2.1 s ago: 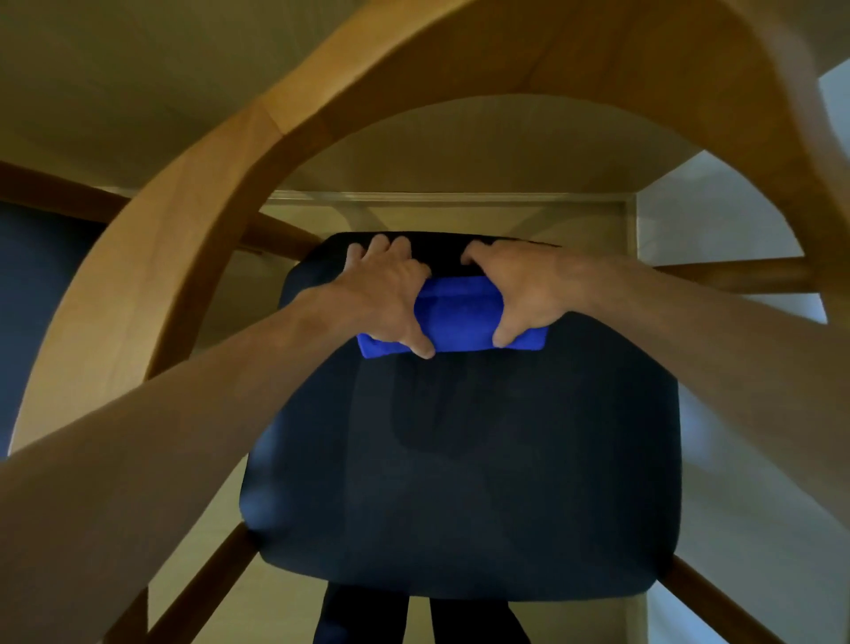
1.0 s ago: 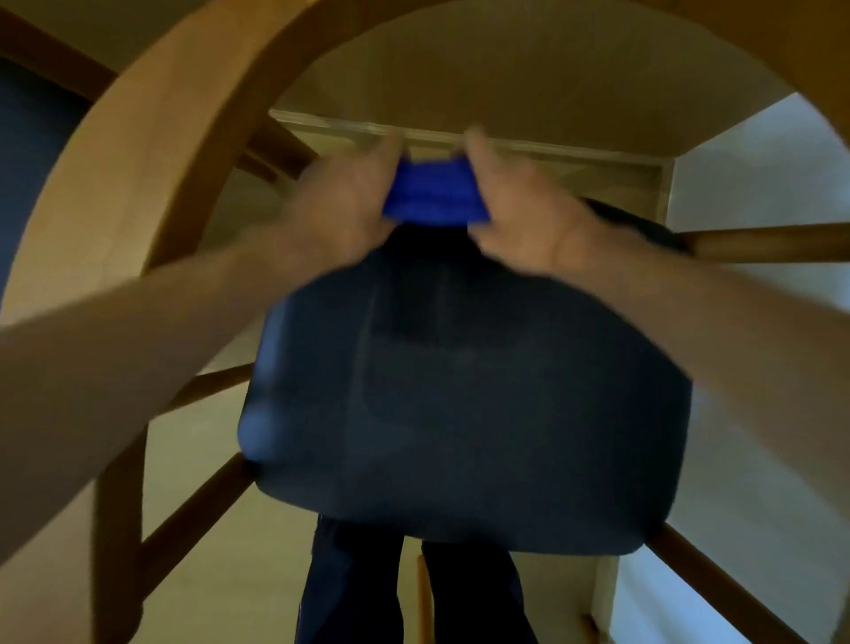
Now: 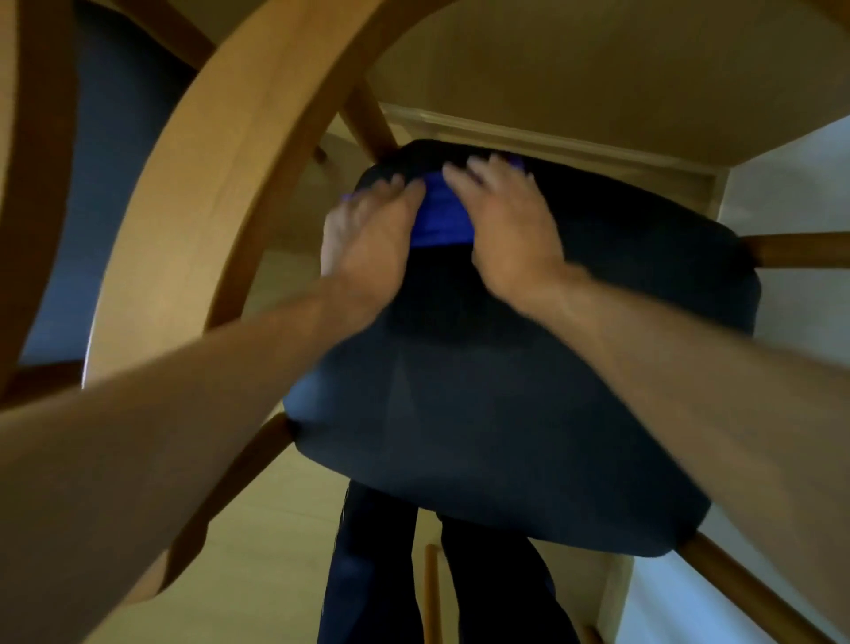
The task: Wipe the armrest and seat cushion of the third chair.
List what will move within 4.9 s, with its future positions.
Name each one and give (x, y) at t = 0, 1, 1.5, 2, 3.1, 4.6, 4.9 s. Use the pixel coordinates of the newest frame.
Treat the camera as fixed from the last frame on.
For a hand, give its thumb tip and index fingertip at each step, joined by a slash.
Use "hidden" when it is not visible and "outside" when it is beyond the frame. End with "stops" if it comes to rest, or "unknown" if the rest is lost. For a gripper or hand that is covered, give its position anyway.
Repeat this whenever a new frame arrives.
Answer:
blue cleaning cloth: (438, 210) (606, 417) (669, 269) (720, 206) (732, 394) (605, 467) (639, 329)
left hand: (393, 215)/(416, 177) (547, 432)/(594, 390) (619, 272)/(667, 238) (658, 207)/(714, 150) (690, 349)/(749, 340) (543, 426)/(605, 415) (592, 304)/(635, 298)
right hand: (487, 222)/(455, 161) (640, 444)/(627, 377) (691, 303)/(690, 253) (748, 239)/(744, 182) (707, 439)/(769, 409) (597, 513)/(645, 463) (644, 373)/(691, 311)

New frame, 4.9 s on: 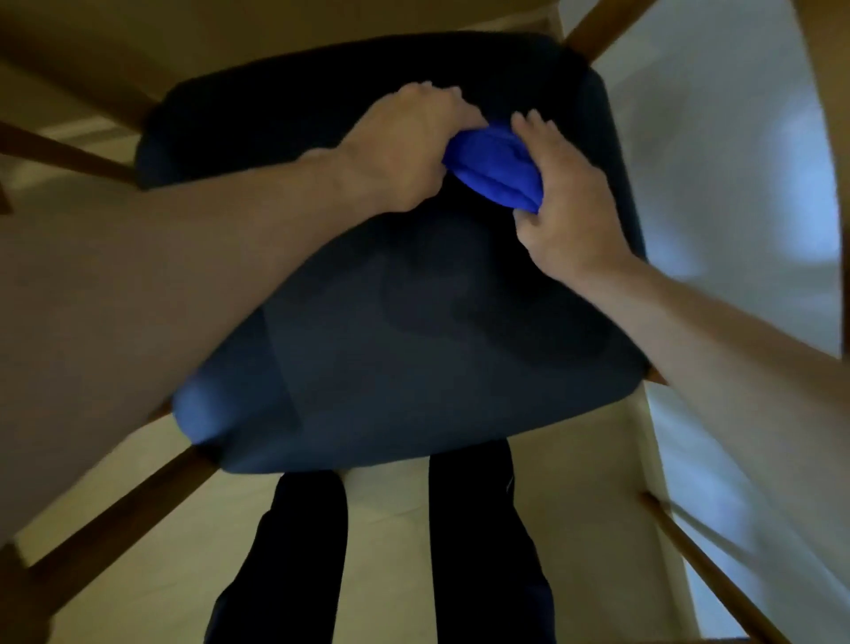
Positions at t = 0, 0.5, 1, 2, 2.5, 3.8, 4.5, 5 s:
blue cleaning cloth: (491, 165) (357, 300) (341, 368) (221, 328) (167, 253) (164, 167) (111, 336) (215, 432)
left hand: (429, 161)/(472, 135) (284, 319)/(321, 261) (283, 417)/(308, 336) (209, 387)/(167, 322) (144, 316)/(111, 267) (133, 232)/(114, 177) (193, 426)/(91, 400) (252, 512)/(251, 484)
right hand: (521, 209)/(530, 119) (421, 334)/(380, 261) (396, 408)/(356, 338) (296, 322)/(210, 285) (221, 260)/(163, 208) (220, 151)/(160, 123) (178, 321)/(74, 283) (284, 413)/(193, 429)

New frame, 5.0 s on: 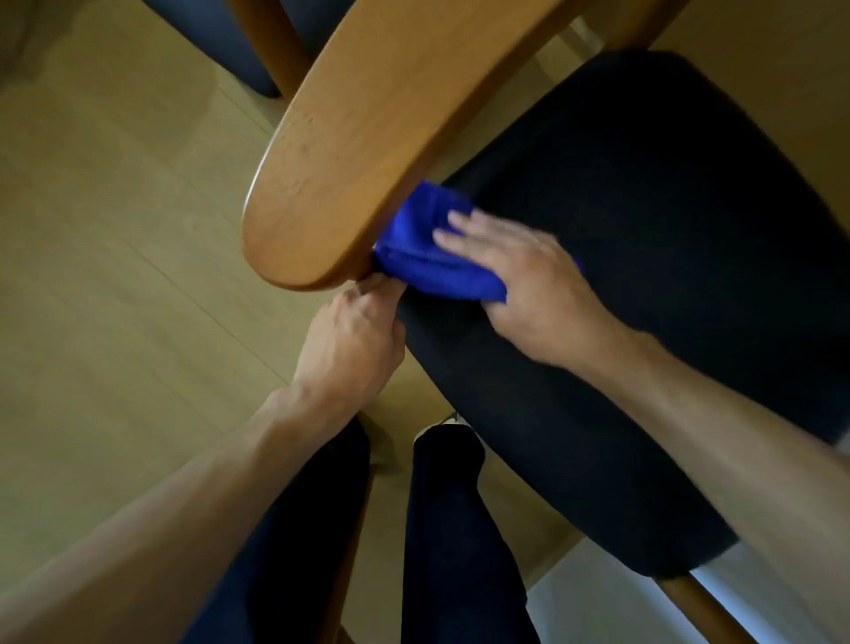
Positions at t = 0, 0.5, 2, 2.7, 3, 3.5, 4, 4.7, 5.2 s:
blue cleaning cloth: (444, 247) (498, 156) (367, 304) (377, 297) (512, 375) (391, 294) (468, 359) (535, 384) (540, 397)
left hand: (389, 318)/(400, 300) (372, 352)/(361, 283) (383, 349)/(344, 296) (372, 335)/(350, 306) (479, 450)/(474, 404) (383, 336)/(368, 326) (440, 420)/(429, 409) (499, 457)/(487, 439) (494, 467)/(499, 413)
right hand: (489, 294)/(441, 228) (494, 161)/(473, 106) (396, 306)/(364, 253) (418, 271)/(383, 258) (556, 380)/(518, 340) (422, 272)/(389, 251) (510, 362)/(473, 314) (582, 401)/(541, 340) (601, 419)/(548, 358)

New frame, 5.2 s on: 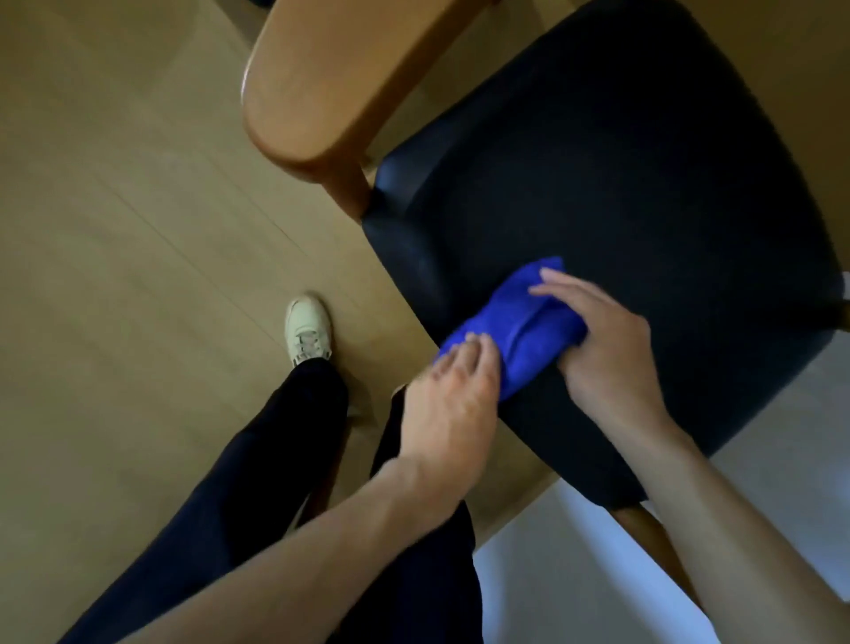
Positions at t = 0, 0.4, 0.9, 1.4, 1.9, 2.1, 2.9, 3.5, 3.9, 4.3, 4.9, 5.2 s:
blue cleaning cloth: (521, 329) (434, 108) (650, 362) (530, 118) (637, 143) (563, 25) (662, 5) (804, 2) (809, 226) outside outside (755, 400)
left hand: (473, 394)/(481, 344) (400, 180)/(396, 136) (611, 407)/(627, 375) (489, 184)/(491, 142) (551, 201)/(580, 121) (509, 89)/(523, 18) (588, 68)/(606, 20) (702, 37)/outside (775, 231)/(790, 200) (822, 156)/outside outside (713, 373)/(755, 379)
right hand: (575, 351)/(531, 292) (470, 55)/(440, 64) (687, 380)/(662, 336) (567, 121)/(537, 93) (680, 163)/(666, 100) (602, 7)/outside (694, 33)/outside (819, 37)/outside (826, 242)/(846, 200) outside outside (750, 422)/(769, 416)

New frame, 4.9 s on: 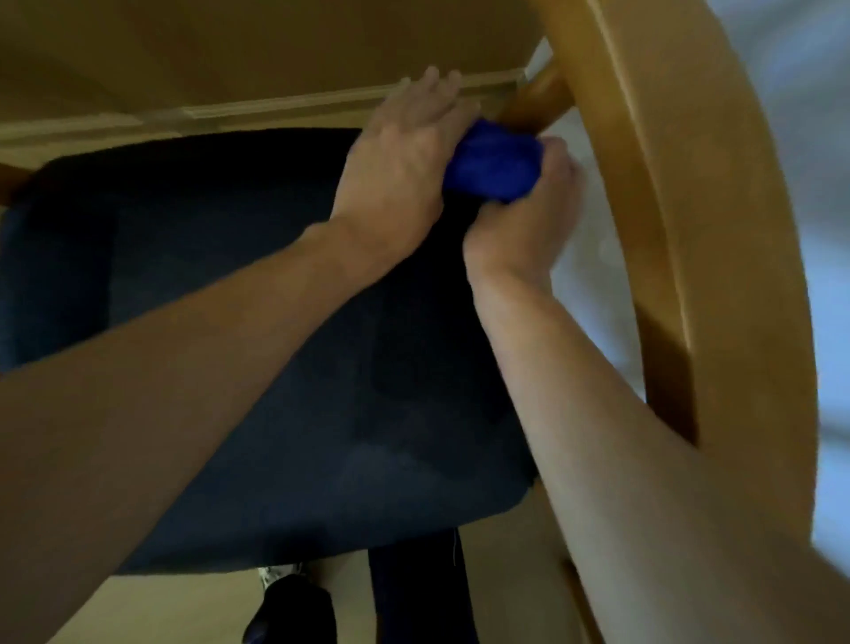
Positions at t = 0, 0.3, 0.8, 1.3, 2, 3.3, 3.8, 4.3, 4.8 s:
blue cleaning cloth: (490, 161) (470, 330) (280, 472) (530, 529) (502, 528) (110, 577) (454, 481) (462, 386) (570, 296)
left hand: (416, 177)/(455, 125) (411, 357)/(452, 314) (203, 466)/(278, 448) (491, 484)/(541, 482) (464, 493)/(516, 489) (82, 548)/(124, 548) (409, 441)/(462, 449) (412, 402)/(441, 357) (321, 331)/(352, 287)
right hand: (498, 181)/(512, 149) (486, 353)/(500, 324) (256, 541)/(297, 484) (511, 574)/(554, 540) (486, 564)/(527, 537) (74, 635)/(152, 568) (435, 533)/(489, 481) (474, 418)/(510, 386) (531, 325)/(594, 282)

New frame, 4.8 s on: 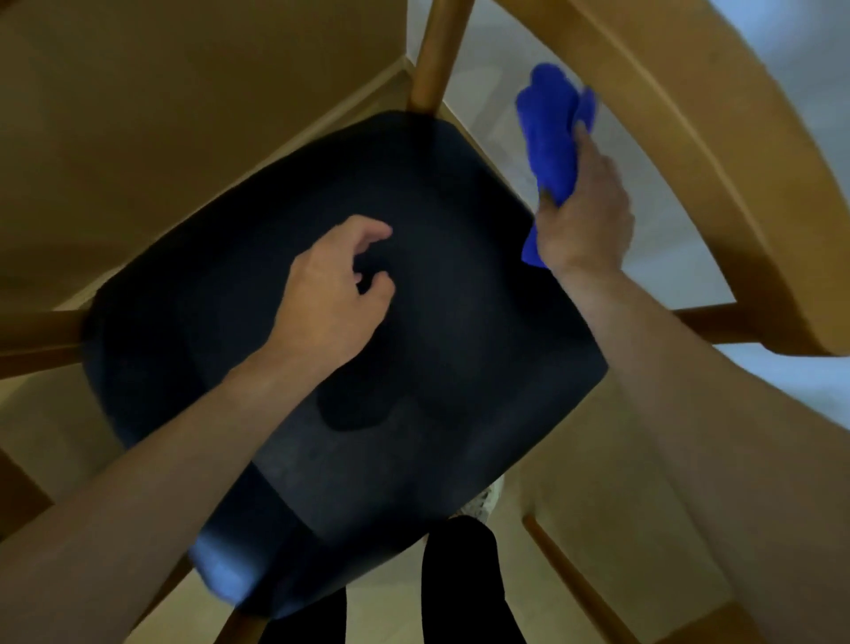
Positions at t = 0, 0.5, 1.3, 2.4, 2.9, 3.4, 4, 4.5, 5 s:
blue cleaning cloth: (554, 153) (489, 157) (241, 193) (167, 423) (398, 226) (436, 242) (451, 288) (288, 508) (281, 594)
left hand: (384, 273)/(389, 226) (274, 298)/(276, 258) (138, 341)/(120, 297) (238, 512)/(229, 480) (240, 519)/(216, 490) (249, 516)/(215, 502) (285, 580)/(256, 561) (263, 638)/(236, 555) outside/(264, 629)
right hand: (538, 195)/(565, 131) (462, 202)/(482, 156) (268, 235)/(246, 178) (235, 415)/(157, 396) (388, 255)/(389, 185) (460, 269)/(429, 216) (479, 312)/(451, 263) (350, 513)/(276, 492) (322, 623)/(260, 585)

